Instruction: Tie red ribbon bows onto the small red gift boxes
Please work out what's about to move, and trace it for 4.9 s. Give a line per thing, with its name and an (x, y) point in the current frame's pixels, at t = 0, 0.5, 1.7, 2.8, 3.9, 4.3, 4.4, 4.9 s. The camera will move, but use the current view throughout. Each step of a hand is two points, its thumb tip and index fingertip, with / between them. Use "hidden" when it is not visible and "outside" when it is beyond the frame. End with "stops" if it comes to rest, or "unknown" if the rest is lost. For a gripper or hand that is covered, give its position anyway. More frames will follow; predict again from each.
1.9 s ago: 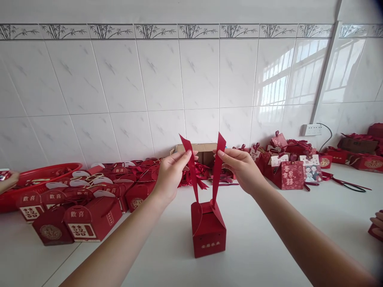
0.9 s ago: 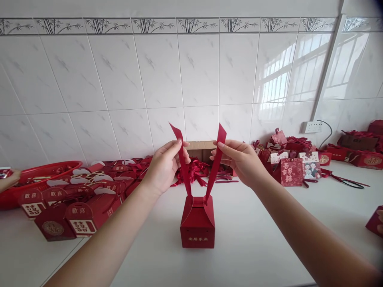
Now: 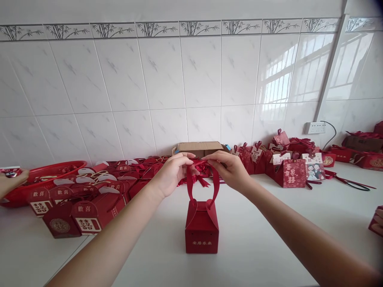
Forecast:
small red gift box with gold emblem: (202, 230) (202, 230) (202, 229) (207, 229) (210, 232) stops
red satin ribbon: (200, 169) (196, 169) (201, 212) (206, 216) (213, 207) (207, 209) (207, 209) (201, 211)
left hand: (194, 161)/(196, 157) (189, 161)/(196, 158) (196, 210)/(196, 206) (193, 213)/(180, 221) (210, 204)/(204, 216) (201, 208)/(200, 207) (197, 209)/(193, 207) (195, 211)/(190, 217)
right hand: (211, 161)/(201, 161) (212, 166)/(199, 165) (212, 213)/(204, 210) (222, 210)/(233, 219) (218, 208)/(215, 209) (212, 206)/(212, 212) (212, 206)/(210, 212) (207, 205)/(208, 214)

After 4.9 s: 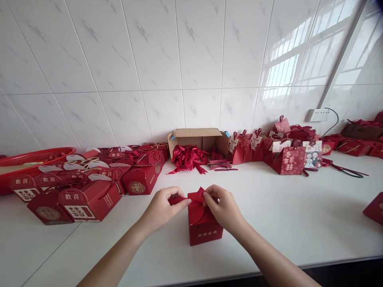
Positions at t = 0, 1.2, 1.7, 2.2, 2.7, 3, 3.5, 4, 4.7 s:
small red gift box with gold emblem: (205, 221) (202, 223) (202, 223) (201, 224) (200, 230) stops
red satin ribbon: (197, 199) (199, 197) (200, 197) (199, 198) (201, 210) (200, 208) (194, 210) (197, 215) (197, 215)
left hand: (191, 199)/(185, 205) (200, 199)/(196, 200) (198, 197)/(195, 199) (200, 200)/(200, 200) (197, 204)/(199, 205) (197, 206)/(200, 207) (192, 204)/(197, 203) (191, 205)/(194, 207) (193, 213)/(191, 212)
right hand: (204, 193)/(205, 202) (202, 193)/(203, 194) (202, 199)/(201, 204) (202, 197)/(197, 204) (217, 210)/(213, 207) (204, 200)/(203, 195) (210, 210)/(191, 214) (209, 214)/(193, 221) (212, 213)/(193, 221)

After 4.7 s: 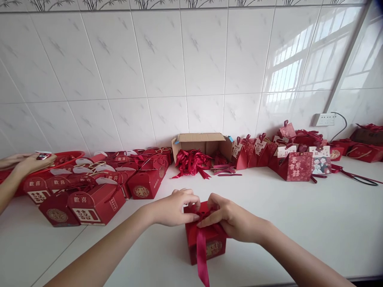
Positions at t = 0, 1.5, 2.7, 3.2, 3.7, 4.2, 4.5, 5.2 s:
small red gift box with gold emblem: (206, 235) (203, 237) (205, 238) (205, 238) (204, 241) stops
red satin ribbon: (201, 221) (208, 217) (208, 218) (208, 215) (208, 216) (208, 216) (209, 220) (211, 220)
left hand: (197, 218)/(195, 217) (208, 212)/(204, 215) (210, 214)/(204, 218) (206, 209)/(198, 217) (207, 211)/(194, 216) (205, 211)/(198, 219) (208, 217)/(204, 222) (210, 218)/(202, 221)
right hand: (216, 219)/(197, 227) (216, 211)/(212, 212) (214, 203)/(223, 201) (216, 203)/(225, 202) (217, 210)/(216, 206) (220, 212)/(221, 210) (223, 212)/(218, 208) (226, 210)/(216, 201)

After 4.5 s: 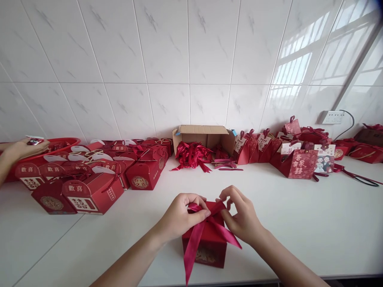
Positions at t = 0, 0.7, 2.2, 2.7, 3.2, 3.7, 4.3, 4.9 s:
small red gift box with gold emblem: (205, 239) (206, 239) (210, 242) (210, 240) (207, 239) (228, 227) (264, 163) (264, 163)
red satin ribbon: (211, 215) (212, 217) (206, 223) (204, 221) (201, 222) (223, 203) (264, 154) (264, 154)
left hand: (210, 212)/(206, 218) (212, 213)/(204, 216) (207, 199)/(206, 217) (205, 203)/(199, 214) (200, 193)/(203, 204) (174, 195)/(173, 197) (177, 204)/(175, 200) (99, 193)/(89, 180)
right hand: (226, 208)/(221, 204) (229, 206)/(220, 196) (208, 218)/(208, 218) (206, 218)/(209, 223) (206, 217)/(209, 221) (221, 196)/(225, 203) (242, 171)/(241, 171) (228, 192)/(223, 189)

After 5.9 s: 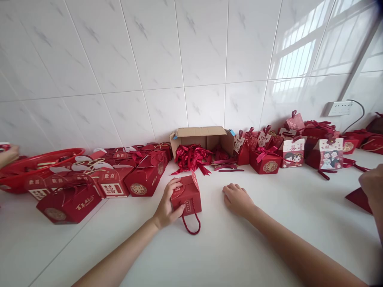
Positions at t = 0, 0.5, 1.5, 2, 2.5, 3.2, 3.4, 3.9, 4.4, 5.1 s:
red satin ribbon: hidden (203, 169) (203, 168) (208, 154) (213, 166) (224, 193) (222, 193) (221, 194) (219, 194) (203, 191)
left hand: (184, 204)/(184, 186) (183, 203)/(186, 186) (183, 205)/(186, 187) (183, 205)/(186, 187) (184, 206)/(186, 186) (167, 166)/(174, 161) (178, 175)/(184, 171) (189, 184)/(198, 179) (191, 179)/(197, 178) (186, 165)/(185, 166)
right hand: (226, 196)/(223, 193) (205, 175)/(209, 175) (205, 174)/(207, 174) (217, 149)/(211, 151) unknown

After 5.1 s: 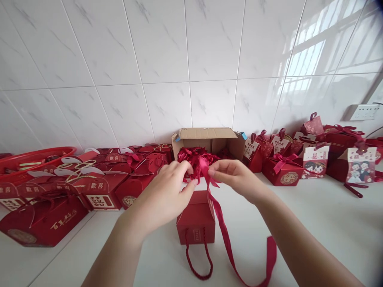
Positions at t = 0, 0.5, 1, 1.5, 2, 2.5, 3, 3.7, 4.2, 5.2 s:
red gift box with rope handle: (196, 219) (200, 217) (208, 215) (208, 216) (208, 215) (212, 217) (212, 220) (209, 222) stops
red satin ribbon: (222, 223) (225, 212) (226, 205) (227, 206) (227, 205) (230, 206) (228, 205) (195, 198) (210, 209) (210, 209)
left hand: (196, 181)/(193, 181) (188, 203)/(185, 203) (193, 193)/(197, 189) (193, 194)/(196, 188) (193, 194)/(198, 186) (196, 197)/(200, 190) (199, 191)/(193, 197) (192, 173)/(190, 176) (191, 204)/(190, 217) (189, 247)/(191, 267)

